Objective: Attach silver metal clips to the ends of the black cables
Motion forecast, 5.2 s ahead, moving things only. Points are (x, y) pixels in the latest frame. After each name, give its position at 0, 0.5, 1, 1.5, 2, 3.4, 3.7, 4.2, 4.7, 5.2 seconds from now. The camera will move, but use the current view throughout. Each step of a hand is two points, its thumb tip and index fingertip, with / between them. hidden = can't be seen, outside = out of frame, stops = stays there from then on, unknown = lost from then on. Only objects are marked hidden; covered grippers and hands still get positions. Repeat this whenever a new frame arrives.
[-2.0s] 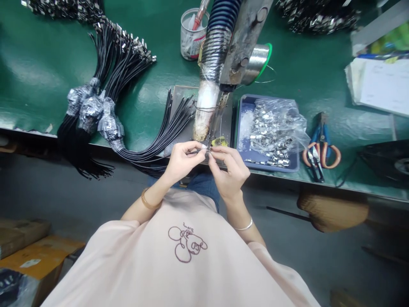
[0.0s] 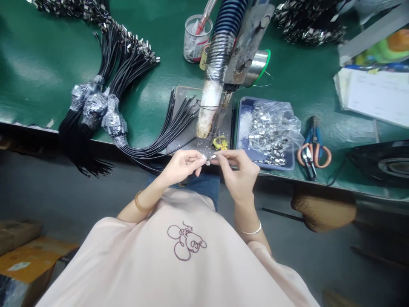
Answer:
silver metal clip: hidden hidden (247, 149) (217, 154) (213, 155) (211, 161) (215, 159) (212, 158) (211, 152) (211, 148)
thin piece of solder wire: hidden hidden (248, 117) (228, 132) (228, 129) (225, 133) (227, 131) (226, 131) stops
left hand: (213, 159)/(203, 167) (207, 163)/(206, 163) (214, 175)/(207, 181) (215, 159)/(204, 159) (211, 162)/(203, 161) (209, 164)/(203, 165) (210, 165)/(205, 166) (215, 160)/(208, 165) (214, 153)/(206, 156) (212, 148)/(205, 152)
right hand: (220, 154)/(220, 158) (223, 156)/(223, 160) (245, 149)/(249, 152) (218, 156)/(217, 158) (215, 156)/(211, 163) (213, 157)/(213, 169) (219, 154)/(216, 162) (224, 157)/(223, 153) (214, 156)/(212, 161) (214, 152)/(213, 157)

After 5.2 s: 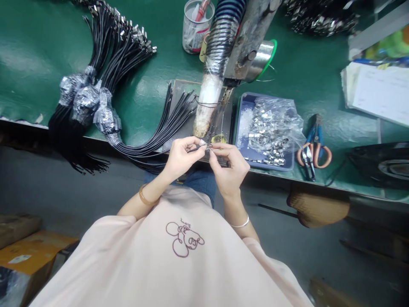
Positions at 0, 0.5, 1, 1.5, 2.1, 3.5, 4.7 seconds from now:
silver metal clip: hidden hidden hidden hidden (252, 150) (208, 157) (208, 164)
thin piece of solder wire: (222, 128) (225, 132) (257, 122) (247, 116) (251, 118) (222, 131) (218, 130)
left hand: (209, 148)/(202, 151) (206, 155)/(202, 158) (199, 172)/(198, 171) (187, 148)/(190, 149) (199, 152)/(192, 151) (213, 159)/(203, 167) (215, 167)/(204, 171)
right hand: (212, 151)/(210, 156) (212, 158)/(211, 163) (265, 151)/(270, 158) (238, 152)/(251, 157) (248, 149)/(255, 155) (212, 159)/(208, 163) (208, 161)/(206, 164)

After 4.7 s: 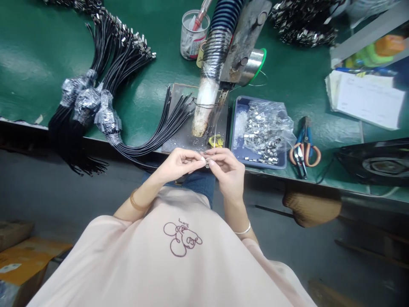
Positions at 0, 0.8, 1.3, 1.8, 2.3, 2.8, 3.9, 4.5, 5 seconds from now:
silver metal clip: (207, 163) (207, 159) (207, 159) (206, 153) (206, 149) (207, 147) (206, 148) (206, 151) (210, 154)
thin piece of solder wire: (216, 130) (222, 128) (220, 139) hidden hidden hidden hidden hidden hidden
left hand: (214, 165)/(203, 170) (210, 161)/(203, 165) (209, 158)/(203, 160) (210, 154)/(202, 158) (207, 149)/(203, 153) (210, 146)/(204, 149) (205, 148)/(204, 149) (203, 150)/(202, 152) (207, 156)/(206, 159)
right hand: (207, 160)/(205, 163) (220, 158)/(219, 158) (212, 163)/(210, 165) (210, 158)/(209, 162) (210, 154)/(207, 159) (210, 151)/(208, 156) (210, 151)/(207, 154) (209, 153)/(208, 159) (214, 151)/(214, 155)

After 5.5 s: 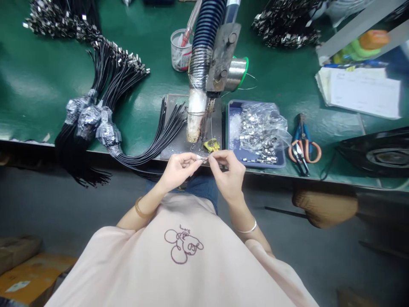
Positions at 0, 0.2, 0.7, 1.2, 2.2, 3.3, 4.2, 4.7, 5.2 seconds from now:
silver metal clip: hidden hidden hidden hidden hidden (243, 148) (205, 160) stops
thin piece of solder wire: hidden hidden (215, 135) (213, 133) (225, 139) (238, 115) (218, 132) stops
left hand: (208, 162)/(201, 165) (207, 161)/(200, 163) (201, 155)/(199, 159) (201, 153)/(198, 158) (199, 172)/(202, 170) (206, 172)/(202, 172) (201, 164)/(196, 168) (202, 167)/(197, 172) (200, 167)/(195, 172)
right hand: (211, 158)/(210, 161) (209, 161)/(208, 164) (206, 158)/(203, 161) (206, 154)/(203, 159) (216, 163)/(214, 163) (242, 148)/(245, 151) (207, 157)/(206, 166) (204, 159)/(208, 172) (203, 159)/(206, 171)

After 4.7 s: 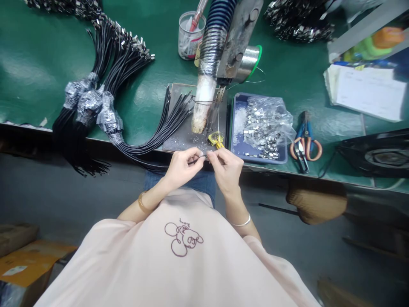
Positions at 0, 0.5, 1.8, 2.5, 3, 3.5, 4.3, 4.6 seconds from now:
silver metal clip: (207, 154) (206, 155) (205, 151) (206, 147) (206, 144) (206, 149) hidden hidden
thin piece of solder wire: (219, 126) (221, 125) hidden hidden (220, 125) (222, 128) (243, 111) (240, 111)
left hand: (204, 159)/(199, 164) (203, 159)/(197, 164) (208, 151)/(202, 154) (208, 145)/(201, 153) (203, 143)/(203, 148) (202, 147)/(201, 153) (180, 130)/(181, 127) (178, 134)/(183, 135)
right hand: (207, 150)/(210, 165) (206, 151)/(208, 163) (243, 148)/(243, 143) (214, 149)/(214, 151) (209, 146)/(207, 151) (209, 151)/(207, 156) (242, 150)/(253, 155) (241, 153)/(250, 154)

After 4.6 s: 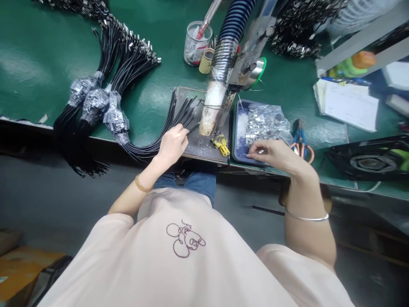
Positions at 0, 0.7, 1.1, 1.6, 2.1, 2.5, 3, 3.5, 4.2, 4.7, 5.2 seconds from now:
black cable: (149, 156) (153, 168) (155, 164) (158, 166) stops
silver metal clip: hidden (252, 152) (251, 156) (212, 151) (213, 153) (213, 153) (214, 156) (215, 150) (213, 148) stops
thin piece of solder wire: (244, 116) (250, 114) (257, 129) (239, 129) (223, 129) stops
left hand: (183, 136)/(187, 137) (216, 174)/(211, 176) (212, 151)/(203, 153) (216, 154)/(208, 157) (216, 154)/(209, 162) (222, 154)/(210, 162) (219, 159)/(210, 162) (218, 152)/(213, 155) (219, 146)/(209, 152) (216, 147)/(209, 150) (214, 146)/(209, 149)
right hand: (246, 155)/(252, 157) (253, 152)/(257, 154) (249, 153)/(256, 160) (214, 153)/(212, 155) (216, 154)/(213, 157) (214, 154)/(212, 154) (224, 153)/(220, 154) (221, 153)/(221, 156) (217, 153)/(214, 157) stops

